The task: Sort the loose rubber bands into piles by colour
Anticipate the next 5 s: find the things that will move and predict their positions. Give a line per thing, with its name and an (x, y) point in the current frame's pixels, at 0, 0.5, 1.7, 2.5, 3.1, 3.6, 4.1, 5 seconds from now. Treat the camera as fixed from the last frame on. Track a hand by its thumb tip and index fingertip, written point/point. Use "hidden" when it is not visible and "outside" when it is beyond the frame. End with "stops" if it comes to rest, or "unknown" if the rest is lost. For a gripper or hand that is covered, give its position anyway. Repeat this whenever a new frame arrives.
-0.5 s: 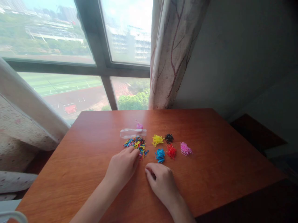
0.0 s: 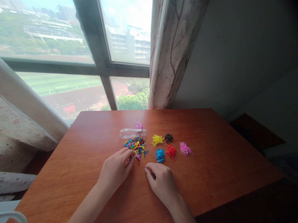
pink rubber band: hidden (138, 160) (143, 160) (194, 153) (190, 152) hidden hidden hidden
blue rubber band: hidden hidden hidden hidden (139, 157) (149, 161) (162, 155) hidden
left hand: (133, 156)/(135, 157) (135, 158)/(135, 162) (134, 164)/(138, 166) (134, 164)/(138, 165) (135, 164)/(139, 165) (146, 159)/(150, 162) (160, 159)/(161, 159) (127, 164)/(130, 164)
right hand: (149, 169)/(146, 174) (148, 169)/(144, 170) (149, 161)/(146, 163) (198, 157)/(198, 157) (194, 155)/(193, 155) (172, 159)/(169, 160) (170, 162)/(166, 162) (147, 167)/(143, 170)

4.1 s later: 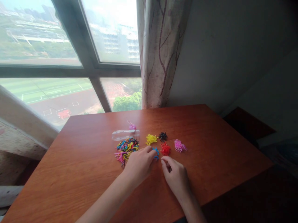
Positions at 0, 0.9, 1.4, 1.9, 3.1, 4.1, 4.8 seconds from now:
red rubber band: (132, 166) (132, 166) (131, 167) (131, 166) (162, 153) hidden hidden
left hand: (154, 158)/(155, 158) (120, 167)/(124, 166) (123, 170)/(126, 171) (121, 170)/(125, 170) (119, 167)/(121, 167) (123, 168)/(124, 169) (119, 165)/(123, 163)
right hand: (165, 161)/(160, 161) (141, 168)/(138, 171) (140, 169)/(136, 170) (138, 167)/(135, 169) (164, 157)/(162, 157) (139, 173)/(135, 177) (139, 174)/(135, 177)

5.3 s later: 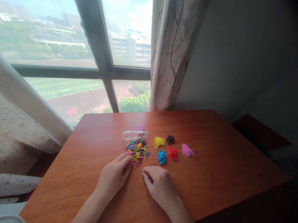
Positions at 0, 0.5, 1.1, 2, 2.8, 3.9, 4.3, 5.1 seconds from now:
pink rubber band: (135, 165) (135, 165) (140, 168) (193, 152) hidden hidden hidden hidden
black rubber band: hidden hidden hidden (136, 164) (146, 160) (169, 138) hidden hidden
left hand: (130, 164)/(133, 163) (129, 164)/(133, 164) (132, 169)/(137, 169) (131, 166)/(134, 167) (140, 160)/(143, 163) (166, 140)/(165, 140) (132, 148)/(133, 146) (129, 160)/(132, 157)
right hand: (147, 174)/(143, 177) (147, 174)/(144, 177) (146, 172)/(143, 174) (196, 155)/(196, 155) (187, 157)/(184, 155) (153, 177)/(147, 178) (149, 176)/(144, 179) (141, 163)/(140, 150)

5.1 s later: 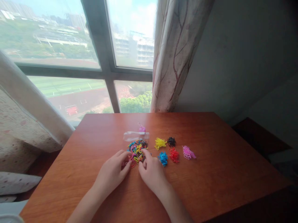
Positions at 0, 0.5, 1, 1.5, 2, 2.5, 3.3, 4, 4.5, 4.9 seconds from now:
yellow rubber band: hidden (135, 165) (134, 166) (135, 165) (136, 167) (148, 153) (157, 148) hidden hidden hidden
left hand: (131, 161)/(134, 158) (129, 164)/(133, 159) (129, 164)/(131, 166) (129, 164)/(131, 166) (129, 165)/(131, 166) (129, 165)/(131, 166) (129, 165)/(131, 166) (129, 167)/(133, 168) (131, 166)/(133, 166) (125, 165)/(127, 165)
right hand: (142, 164)/(141, 151) (146, 166)/(141, 164) (140, 170)/(137, 170) (142, 166)/(139, 170) (140, 169)/(138, 170) (152, 157)/(149, 158) (159, 154)/(155, 155) (148, 173)/(144, 177) stops

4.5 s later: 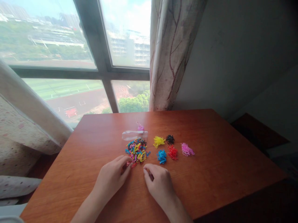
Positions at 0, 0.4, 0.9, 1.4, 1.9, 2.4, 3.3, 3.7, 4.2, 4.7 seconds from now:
pink rubber band: (130, 165) (128, 165) (130, 167) (138, 172) (151, 163) (193, 153) hidden hidden hidden hidden
red rubber band: (134, 165) (134, 165) (134, 165) (138, 168) (139, 167) (139, 167) (139, 166) (136, 165) (159, 158) (177, 151)
left hand: (130, 165)/(132, 165) (124, 164)/(126, 164) (125, 167)/(126, 170) (132, 172)/(136, 175) (132, 169)/(136, 171) (132, 170)/(136, 171) (139, 170)/(136, 172) (132, 168)/(133, 172) (156, 158)/(157, 160) (173, 154)/(172, 154)
right hand: (148, 171)/(144, 174) (148, 171)/(144, 174) (147, 171)/(144, 174) (141, 176)/(141, 173) (156, 166)/(153, 166) (195, 155)/(195, 155) (162, 164)/(159, 164) (156, 170)/(151, 170) (157, 174)/(154, 178) (158, 175)/(155, 180)

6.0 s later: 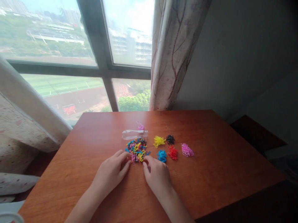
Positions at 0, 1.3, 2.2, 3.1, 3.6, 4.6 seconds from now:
red rubber band: hidden (138, 167) (139, 167) (176, 155) hidden hidden
left hand: (129, 161)/(131, 161) (128, 161)/(131, 161) (132, 166)/(136, 167) (129, 162)/(132, 162) (135, 163)/(139, 165) (141, 155)/(140, 158)
right hand: (147, 163)/(144, 163) (144, 169)/(141, 170) (145, 170)/(142, 174) (179, 157)/(177, 157) (168, 161)/(165, 159) (158, 169)/(152, 168)

